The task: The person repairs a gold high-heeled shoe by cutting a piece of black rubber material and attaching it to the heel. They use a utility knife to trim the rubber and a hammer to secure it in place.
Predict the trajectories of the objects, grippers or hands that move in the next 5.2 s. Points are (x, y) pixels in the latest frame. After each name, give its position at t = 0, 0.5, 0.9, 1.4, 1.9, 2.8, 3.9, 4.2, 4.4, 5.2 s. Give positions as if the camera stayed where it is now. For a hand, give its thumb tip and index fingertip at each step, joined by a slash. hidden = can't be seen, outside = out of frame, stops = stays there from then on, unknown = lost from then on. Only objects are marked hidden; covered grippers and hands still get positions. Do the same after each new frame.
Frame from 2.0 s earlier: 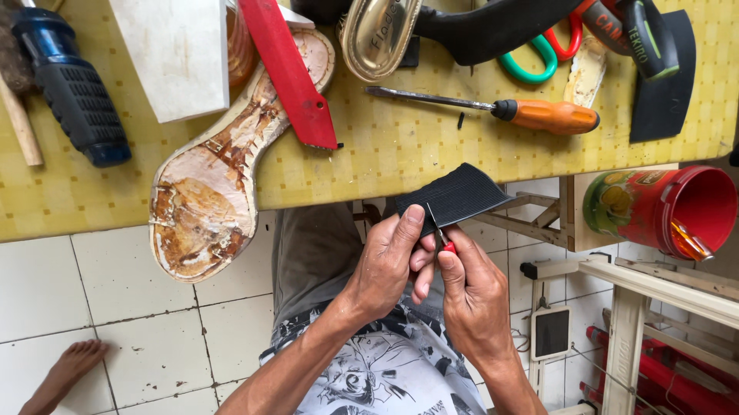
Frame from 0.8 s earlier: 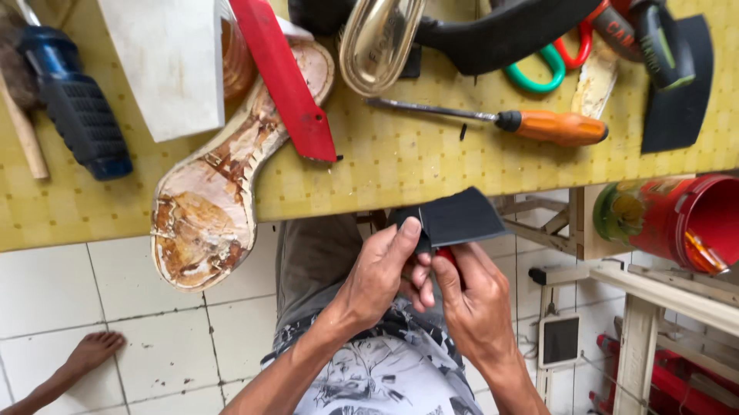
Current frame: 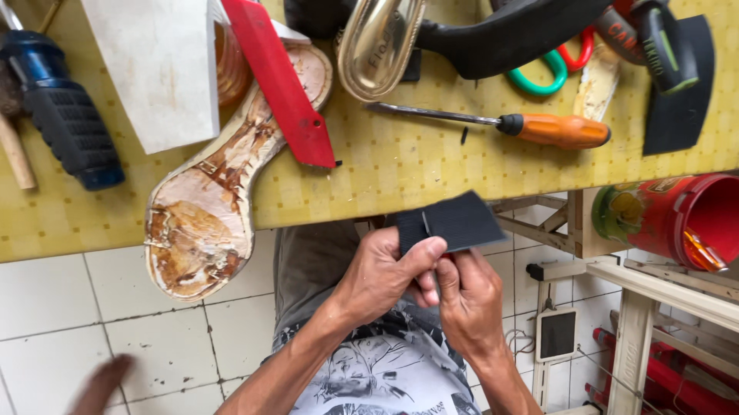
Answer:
ribbed black rubber sheet: (460, 222) (463, 236) (459, 235) (460, 234) (461, 230) (579, 156) hidden hidden hidden hidden
small black rubber piece: hidden hidden hidden hidden hidden (547, 157) (459, 233) (596, 232) (603, 207) hidden
red utility knife: (427, 225) (431, 240) (443, 265) (426, 234) (425, 223) (561, 228) (605, 67) stops
left hand: (439, 242)/(428, 281) (445, 247)/(437, 296) (436, 244)/(432, 281) (436, 248)/(431, 282) (437, 243)/(432, 281) (570, 177)/(539, 209) (456, 266)/(453, 222) (474, 264)/(459, 233) (432, 246)/(428, 230) (413, 185)/(401, 173)
right hand: (443, 263)/(434, 269) (452, 268)/(445, 287) (442, 267)/(434, 266) (443, 262)/(437, 273) (444, 251)/(441, 273) (606, 156)/(551, 139) (450, 252)/(453, 204) (646, 212)/(640, 200) (655, 176)/(624, 167) outside

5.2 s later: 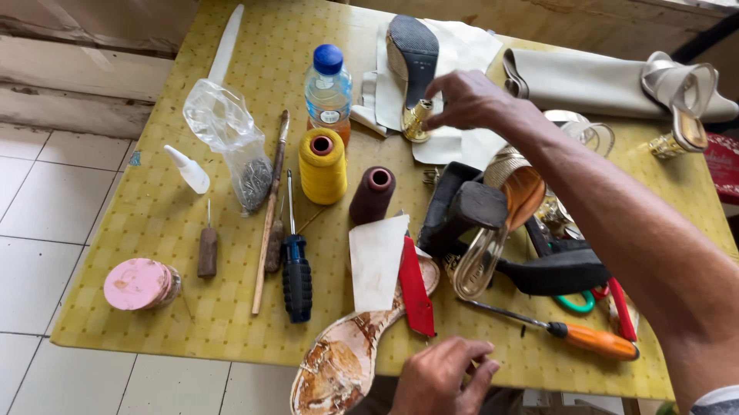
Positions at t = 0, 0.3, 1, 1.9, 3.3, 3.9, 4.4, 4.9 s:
small black rubber piece: hidden hidden hidden outside outside outside outside (605, 222)
gold high-heeled shoe: (416, 75) (429, 71) (545, 345) (494, 351) (537, 378) (596, 395) (585, 332) (607, 231)
left hand: (495, 360)/(487, 349) (495, 364)/(487, 355) (532, 412)/(523, 355) (515, 405)/(511, 377) outside/(518, 383) outside/(532, 387) (585, 403)/(575, 332) (608, 307)/(529, 172)
right hand: (420, 127)/(427, 96) (431, 120)/(436, 101) outside outside outside outside outside/(637, 407) (575, 275)/(575, 194)

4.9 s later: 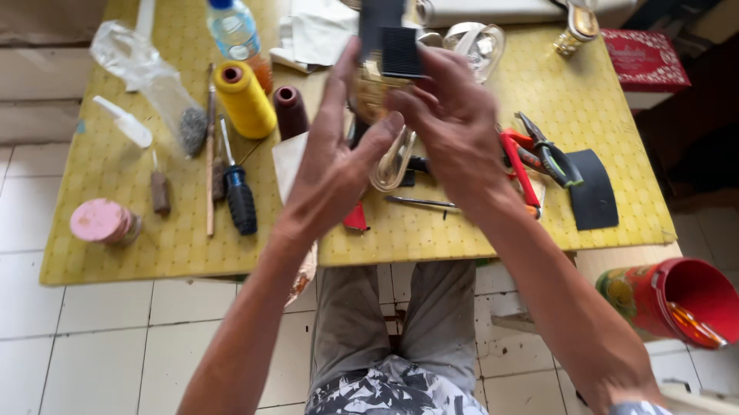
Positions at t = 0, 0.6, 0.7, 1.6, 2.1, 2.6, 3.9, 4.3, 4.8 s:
small black rubber piece: (402, 53) (355, 70) (358, 63) (358, 64) (357, 74) (352, 89) (378, 77) (386, 82) (390, 79)
gold high-heeled shoe: (379, 46) (360, 50) (361, 33) (360, 21) (365, 14) (364, 17) (346, 11) (348, 13) (360, 15)
gold high-heeled shoe: (394, 159) (394, 159) (394, 159) (559, 71) (577, 59) (544, 74) hidden hidden hidden
dark cobbler's hammer: hidden (433, 118) (433, 118) (433, 118) (433, 118) (433, 118) outside outside (424, 2)
left hand: (395, 106)/(347, 29) (386, 70)/(368, 70) (385, 68)/(366, 64) (384, 69)/(367, 61) (386, 73)/(366, 56) (387, 81)/(360, 60) (392, 78)/(371, 76) (399, 84)/(370, 79) (403, 86)/(377, 82)
right hand: (388, 100)/(394, 45) (495, 76)/(488, 72) (472, 92)/(469, 89) (535, 40)/(538, 46) (589, 33)/(575, 35) (546, 55)/(545, 41) (498, 37)/(471, 9) (469, 7)/(477, 35) (438, 40)/(414, 58)

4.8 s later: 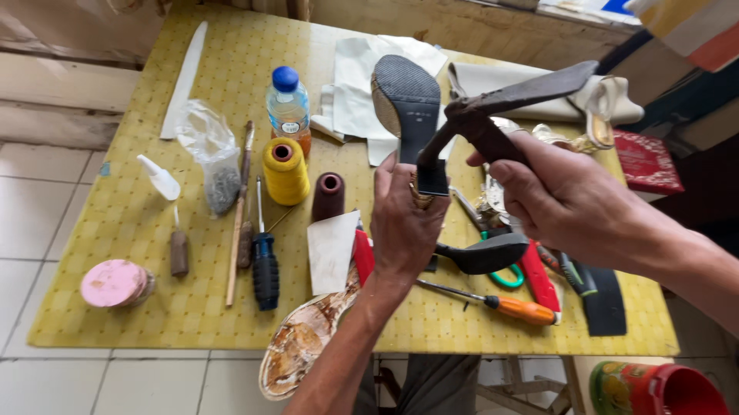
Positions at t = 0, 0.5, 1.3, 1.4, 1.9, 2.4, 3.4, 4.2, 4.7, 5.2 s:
small black rubber piece: (432, 178) (430, 179) (430, 179) (438, 179) (427, 182) (422, 175) (430, 175) (427, 169) (353, 266) (416, 397)
gold high-heeled shoe: (413, 118) (433, 120) (428, 120) (434, 116) (430, 120) (419, 115) (427, 106) (424, 116) (420, 179) outside
dark cobbler's hammer: (491, 138) (501, 132) (630, 163) (502, 129) (511, 137) (503, 123) (500, 112) (533, 127) (445, 153) hidden
left hand: (444, 186)/(419, 178) (449, 180)/(423, 176) (448, 182)/(424, 176) (451, 181)/(427, 168) (446, 182)/(419, 177) (440, 178)/(417, 175) (446, 172)/(423, 171) (444, 170)/(421, 169) (411, 255)/(400, 247) outside
right hand: (496, 169)/(464, 171) (512, 150)/(510, 177) (628, 164)/(612, 165) (529, 166)/(512, 172) (547, 130)/(540, 148) (518, 136)/(496, 157) (507, 129)/(486, 146) (536, 142)/(512, 149) (449, 157)/(450, 143) (559, 315)/(532, 273)

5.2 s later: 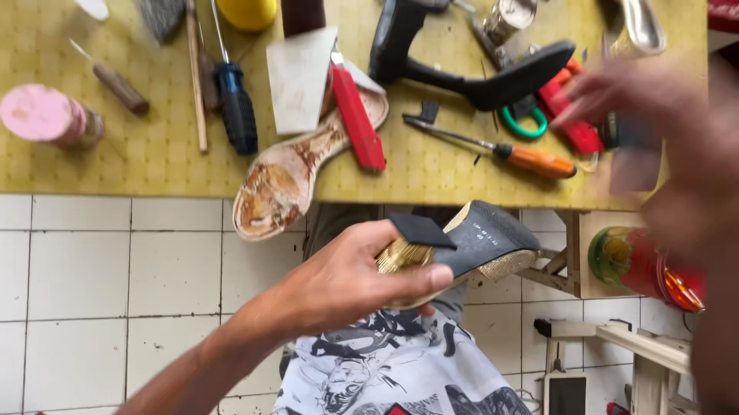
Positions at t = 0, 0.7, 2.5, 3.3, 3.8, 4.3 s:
small black rubber piece: (421, 231) (453, 238) (452, 223) (443, 223) (440, 222) (451, 224)
red utility knife: (573, 119) (573, 119) hidden (477, 276) (465, 266) (472, 260)
gold high-heeled shoe: (464, 251) (430, 294) (433, 297) (435, 304) (432, 305) (443, 300)
left hand: (448, 277)/(448, 260) (445, 298)/(445, 247) (426, 245)/(431, 259) (414, 229)/(442, 245) (416, 229)/(435, 246) (430, 226)/(443, 242)
right hand: (614, 142)/(583, 100) (428, 303)/(423, 289) unknown

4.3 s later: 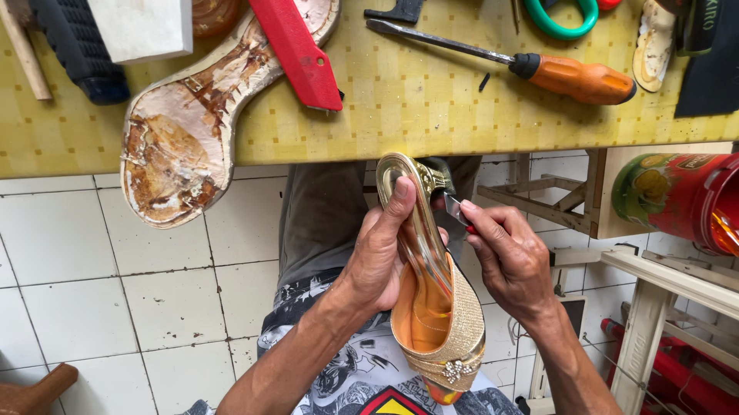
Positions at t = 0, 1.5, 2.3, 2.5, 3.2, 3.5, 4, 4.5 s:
small black rubber piece: (440, 180) (437, 181) (413, 191) (399, 195) (379, 183) (395, 188) (423, 196) (439, 180)
red utility knife: (468, 224) (486, 236) outside outside stops
red utility knife: (297, 51) (297, 51) (297, 51) (297, 51) outside outside (546, 211) (474, 239)
gold high-heeled shoe: (430, 280) (425, 278) (397, 285) (383, 291) (357, 272) (374, 282) (401, 295) (418, 286)
left hand: (411, 186)/(430, 203) (402, 185)/(439, 204) (381, 214)/(422, 225) (363, 242)/(403, 231) (360, 239)/(369, 240) (362, 239)/(388, 231) (382, 210)/(419, 216) (404, 192)/(432, 209)
right hand: (473, 236)/(464, 203) (497, 251)/(486, 217) outside outside (240, 31)/outside outside (557, 197)/(547, 151) (475, 255)/(478, 218)

